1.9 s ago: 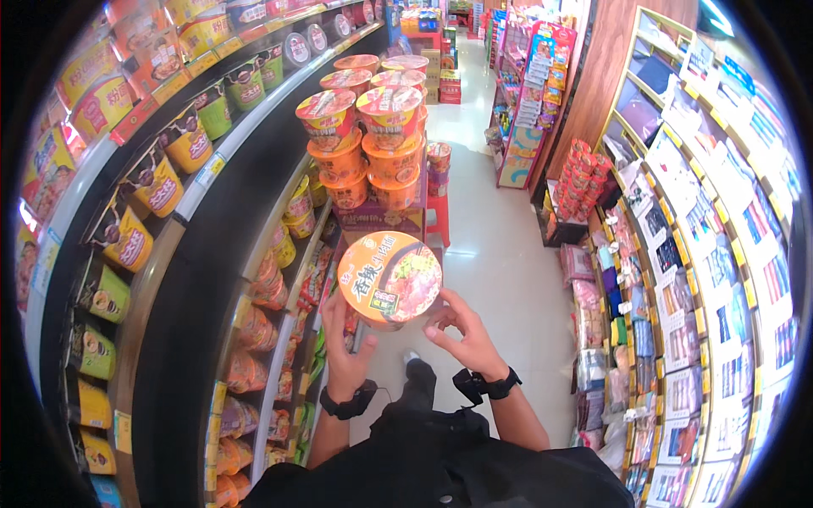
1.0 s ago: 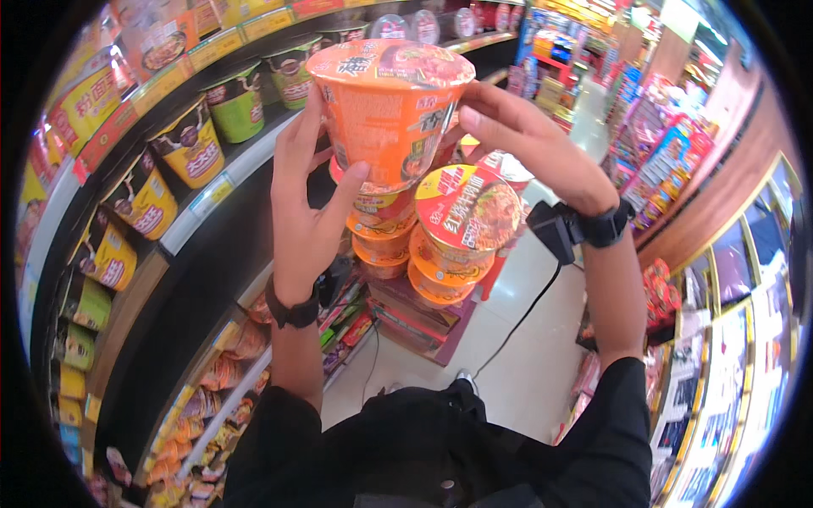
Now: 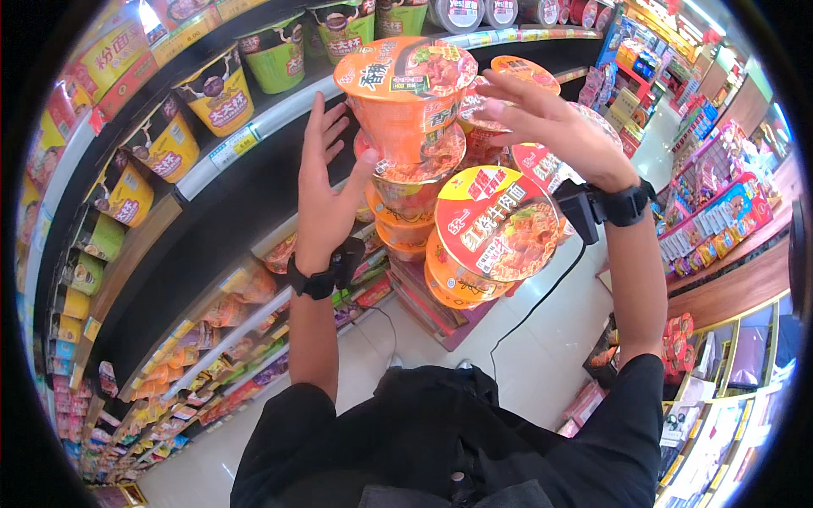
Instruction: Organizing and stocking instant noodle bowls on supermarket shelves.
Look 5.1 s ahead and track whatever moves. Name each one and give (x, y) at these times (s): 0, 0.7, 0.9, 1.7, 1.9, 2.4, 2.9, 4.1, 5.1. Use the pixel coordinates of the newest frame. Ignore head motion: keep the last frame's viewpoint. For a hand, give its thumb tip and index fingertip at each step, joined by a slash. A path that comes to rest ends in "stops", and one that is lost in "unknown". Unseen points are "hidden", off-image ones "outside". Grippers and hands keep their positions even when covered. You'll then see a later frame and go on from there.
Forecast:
red and yellow instant noodle bowl: hidden (542, 191) (542, 191) (542, 191) (542, 191) (536, 198) (532, 201) (656, 145) (473, 187)
left hand: (377, 152)/(321, 96) (396, 404)/(391, 397) (437, 389)/(433, 387) (539, 292)/(535, 288) (547, 261)/(539, 256) (510, 221)/(493, 226) (521, 221)/(509, 221) (652, 179)/(652, 158) (467, 253)/(388, 248)
right hand: (502, 109)/(492, 80) (607, 344)/(602, 336) (609, 363)/(606, 356) (603, 256)/(594, 251) (586, 240)/(579, 239) (536, 207)/(536, 194) (537, 202)/(529, 196) (676, 178)/(645, 133) (579, 215)/(510, 141)

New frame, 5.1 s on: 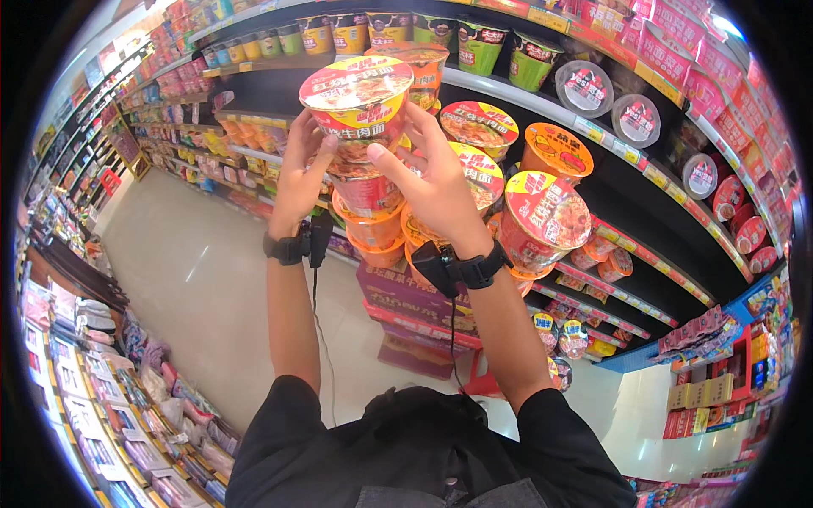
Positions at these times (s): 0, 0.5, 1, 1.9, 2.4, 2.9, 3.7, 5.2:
red and yellow instant noodle bowl: (542, 372) (542, 372) (542, 372) (527, 374) (522, 376) (580, 372) (550, 149) (464, 133)
left hand: (334, 137)/(317, 106) (329, 136)/(317, 110) (276, 172)/(259, 144) (503, 374)/(500, 367) (501, 378)/(495, 367) (559, 388)/(564, 361) (507, 198)/(461, 125) (453, 169)/(405, 115)
right hand: (374, 152)/(406, 105) (376, 160)/(416, 109) (458, 352)/(463, 253) (545, 383)/(545, 384) (537, 383)/(539, 374) (592, 393)/(590, 380) (575, 272)/(616, 180) (487, 215)/(526, 146)

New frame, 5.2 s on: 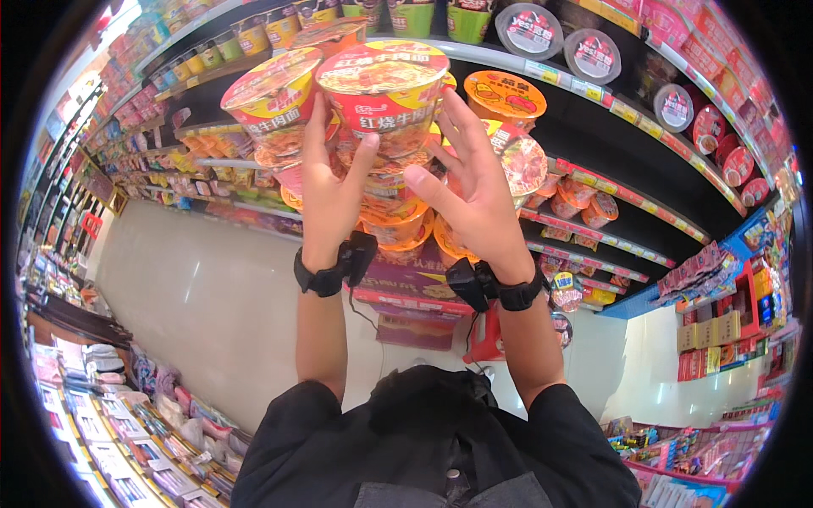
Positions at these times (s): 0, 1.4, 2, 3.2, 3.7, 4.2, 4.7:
black instant noodle bowl with yellow logo: (565, 291) (565, 291) (551, 295) (629, 342) (670, 324) (700, 303) (715, 265)
left hand: (377, 135)/(323, 93) (540, 340)/(537, 338) (535, 319)/(514, 313) (601, 366)/(595, 336) (648, 345)/(640, 310) (688, 318)/(673, 285) (706, 283)/(693, 249)
right hand: (411, 174)/(452, 94) (565, 338)/(566, 333) (555, 304)/(561, 293) (633, 359)/(635, 348) (670, 347)/(679, 322) (695, 326)/(698, 313) (712, 293)/(717, 279)

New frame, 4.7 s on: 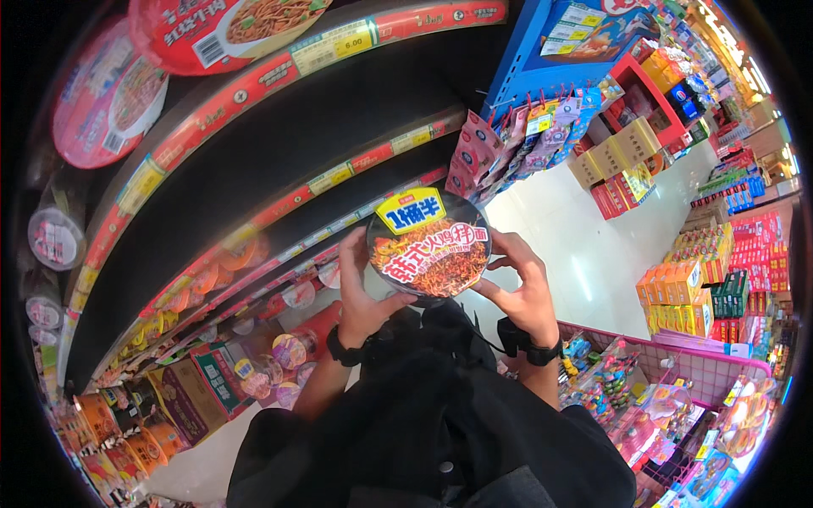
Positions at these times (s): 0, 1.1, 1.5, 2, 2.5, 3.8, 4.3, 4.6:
black instant noodle bowl with yellow logo: (428, 243) (392, 97) (352, 109) (293, 137) (229, 173) (187, 208) (193, 197) (196, 191)
left hand: (419, 296)/(362, 227) (397, 132)/(348, 112) (372, 149)/(315, 136) (317, 177)/(259, 166) (264, 205)/(206, 206) (219, 225)/(179, 246) unknown
right hand: (472, 283)/(484, 230) (425, 149)/(430, 87) (398, 150)/(391, 97) (336, 166)/(333, 121) (267, 206)/(264, 154) (245, 231)/(231, 216) (246, 224)/(236, 206) (245, 223)/(236, 205)

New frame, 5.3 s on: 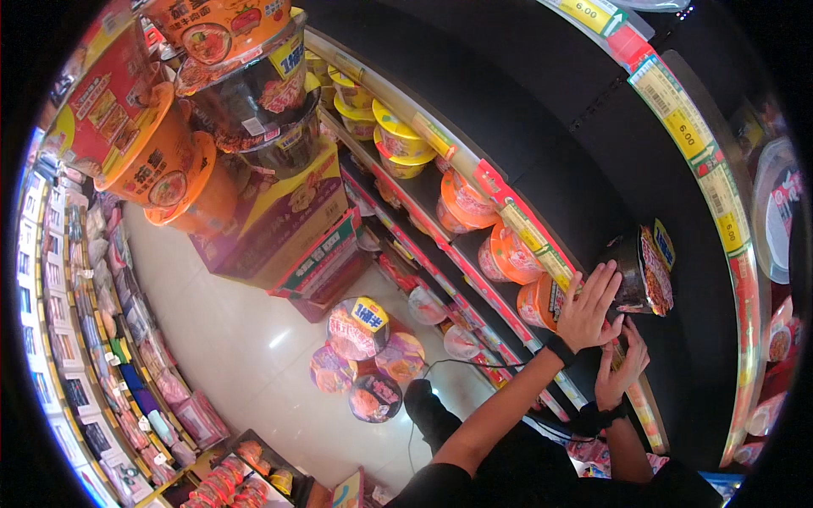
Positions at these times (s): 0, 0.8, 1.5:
black instant noodle bowl with yellow logo: (639, 269) (624, 263) (623, 252)
left hand: (619, 312)/(615, 272) (605, 304)/(596, 259) (620, 293)/(602, 218)
right hand: (610, 343)/(626, 325) (598, 341)/(613, 325) (595, 337)/(608, 323)

